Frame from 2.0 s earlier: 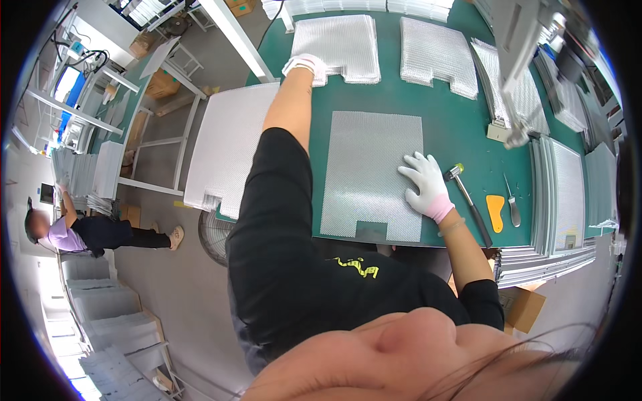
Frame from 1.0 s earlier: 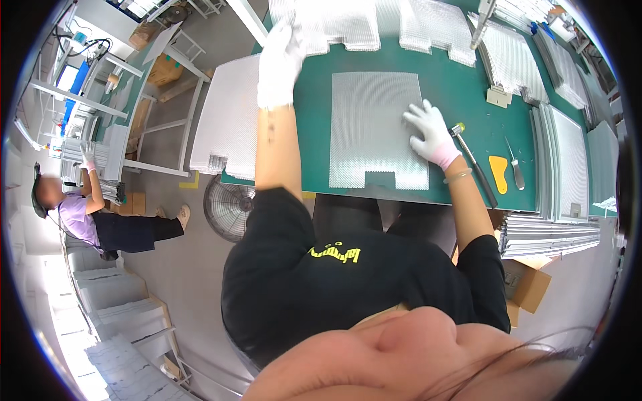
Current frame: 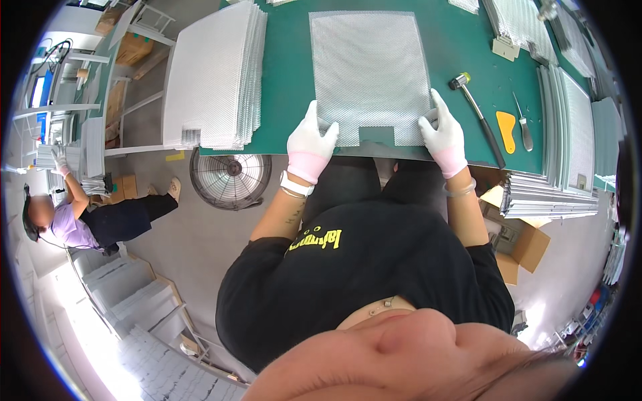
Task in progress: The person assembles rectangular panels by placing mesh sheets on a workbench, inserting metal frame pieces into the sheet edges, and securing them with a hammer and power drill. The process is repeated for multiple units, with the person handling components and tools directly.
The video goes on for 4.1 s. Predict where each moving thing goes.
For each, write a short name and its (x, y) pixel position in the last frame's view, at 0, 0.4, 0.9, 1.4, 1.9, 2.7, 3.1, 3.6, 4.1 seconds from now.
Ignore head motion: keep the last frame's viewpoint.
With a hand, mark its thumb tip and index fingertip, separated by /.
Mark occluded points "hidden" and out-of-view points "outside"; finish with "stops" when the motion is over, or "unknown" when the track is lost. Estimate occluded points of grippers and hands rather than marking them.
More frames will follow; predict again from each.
corrugated notched mesh sheet: (369, 76) (369, 78) (369, 77) (374, 64) stops
left hand: (337, 126)/(315, 103) (337, 127)/(314, 105) (334, 129)/(309, 106) (340, 117)/(335, 85) (336, 123)/(313, 86) (347, 113)/(339, 76) (359, 110)/(361, 75) (368, 107)/(370, 72) (376, 83)/(377, 48)
right hand: (423, 120)/(433, 91) (422, 123)/(427, 98) (420, 120)/(425, 98) outside outside outside outside outside outside

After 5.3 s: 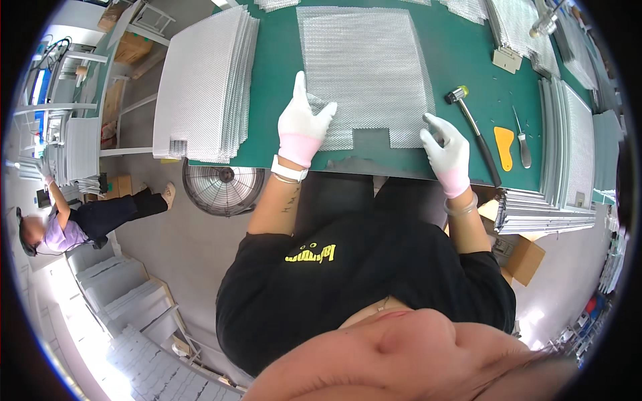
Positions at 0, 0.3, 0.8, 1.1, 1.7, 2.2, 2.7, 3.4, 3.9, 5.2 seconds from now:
corrugated notched mesh sheet: outside outside outside outside outside outside outside (323, 38) (368, 91) (365, 79)
left hand: (335, 107)/(299, 74) (337, 109)/(304, 75) (335, 109)/(303, 76) (337, 108)/(302, 76) (346, 20)/(333, 3) outside outside (254, 68)/(255, 34) (322, 138)/(303, 112) (324, 131)/(301, 106)
right hand: (425, 133)/(428, 116) (421, 133)/(425, 118) (419, 134)/(424, 119) (420, 139)/(425, 119) (427, 123)/(427, 106) (464, 147)/(469, 131) (448, 145)/(455, 125) (475, 123)/(485, 88) (434, 129)/(461, 93) (417, 122)/(426, 103)

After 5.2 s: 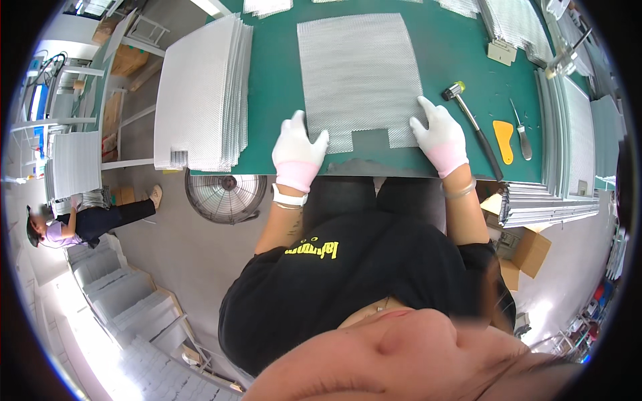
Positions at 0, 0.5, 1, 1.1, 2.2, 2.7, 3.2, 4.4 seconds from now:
flat notched metal mesh sheet: (517, 22) (517, 22) (523, 14) (523, 15) (362, 74) (360, 80) (360, 80) (366, 108)
grey-green plastic latch: hidden hidden hidden hidden hidden (502, 52) (502, 52) (382, 195)
left hand: (323, 135)/(298, 112) (323, 125)/(300, 97) (326, 124)/(306, 91) (336, 126)/(323, 97) (336, 122)/(312, 93) (335, 123)/(312, 96) (334, 122)/(313, 94) (353, 173)/(365, 175)
right hand: (414, 121)/(423, 101) (492, 28)/(513, 29) (540, 7)/(558, 25) (547, 16)/(560, 23) (414, 119)/(437, 82) (411, 118)/(423, 89) (410, 117)/(421, 98) (386, 192)/(378, 184)

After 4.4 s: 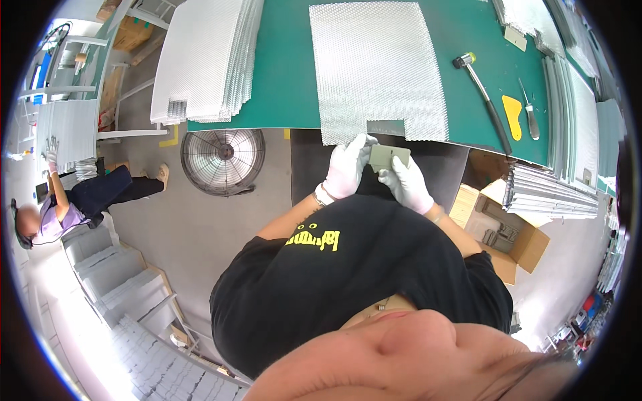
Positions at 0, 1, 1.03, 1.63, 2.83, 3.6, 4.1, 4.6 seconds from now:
flat notched metal mesh sheet: (376, 70) (373, 75) (373, 76) (379, 74) (393, 104) (395, 66) stops
grey-green plastic latch: (389, 157) (382, 151) (382, 151) (387, 144) (412, 170) (389, 114) stops
bendable aluminium frame strip: hidden hidden hidden hidden hidden hidden (551, 208) (472, 187)
left hand: (358, 135)/(371, 139) (372, 144)/(379, 155) (372, 144)/(380, 154) (397, 113)/(413, 93) (418, 150)/(433, 120) (409, 203)/(427, 193) (405, 198)/(414, 188) (395, 170)/(415, 153)
right hand: (392, 158)/(383, 151) (410, 142)/(403, 149) (410, 142)/(403, 149) (397, 140)/(383, 141) (430, 149)/(418, 145) (512, 202)/(509, 208) (510, 201)/(506, 203) (464, 186)/(461, 178)

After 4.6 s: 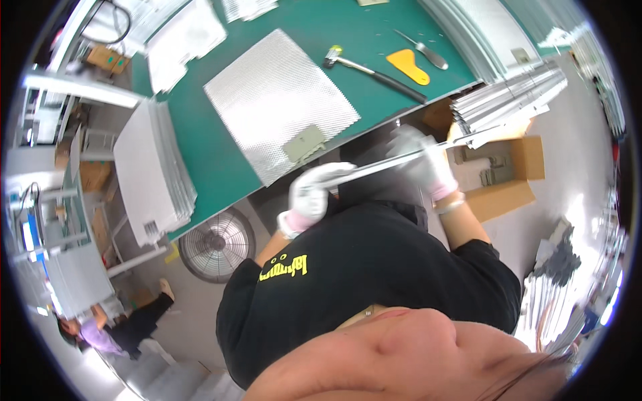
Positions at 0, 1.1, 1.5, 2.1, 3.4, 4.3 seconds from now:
flat notched metal mesh sheet: (280, 105) (280, 105) (291, 97) (262, 83) (265, 94) (272, 84)
grey-green plastic latch: (304, 143) (304, 143) (307, 136) (277, 111) (282, 125) (299, 118)
bendable aluminium frame strip: (406, 157) (383, 162) (395, 152) (379, 156) (375, 147) (391, 170)
left hand: (319, 190)/(337, 164) (342, 160)/(354, 154) (345, 115)/(358, 106) (333, 89)/(330, 83) (343, 124)/(337, 111) (240, 156)/(232, 137)
right hand: (402, 161)/(398, 155) (350, 109)/(349, 121) (383, 133)/(382, 104) (362, 123)/(349, 101) (319, 93)/(317, 94) (351, 91)/(348, 90)

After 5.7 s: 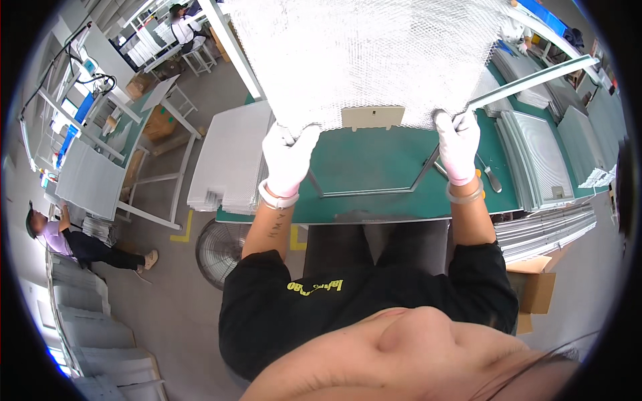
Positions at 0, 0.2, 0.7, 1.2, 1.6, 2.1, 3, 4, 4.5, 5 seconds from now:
flat notched metal mesh sheet: (371, 45) (359, 62) (371, 86) (368, 110) (366, 151) (368, 141) (376, 160) (388, 259) (387, 189) (387, 230)
grey-green plastic latch: (372, 117) (368, 134) (370, 155) (368, 174) (367, 193) (366, 190) hidden (375, 196) (369, 170) (369, 182)
bendable aluminium frame strip: (367, 192) (368, 190) (367, 191) (366, 189) (368, 196) (367, 195) (367, 186) (382, 187) (369, 169) (368, 177)
left hand: (311, 127)/(302, 133) (321, 145)/(317, 132) (306, 120)/(302, 124) (316, 155)/(314, 145) (326, 180)/(324, 168) (344, 186)/(308, 170) (308, 154)/(307, 144) (363, 223)/(370, 202) (307, 234)/(306, 208) (322, 255)/(340, 256)
right hand: (435, 111)/(442, 117) (422, 127)/(422, 118) (434, 110)/(447, 125) (425, 145)/(426, 139) (415, 170)/(415, 155) (392, 184)/(422, 161) (465, 134)/(463, 136) (471, 286)/(476, 267) (470, 181)/(463, 178) (475, 249)/(482, 232)

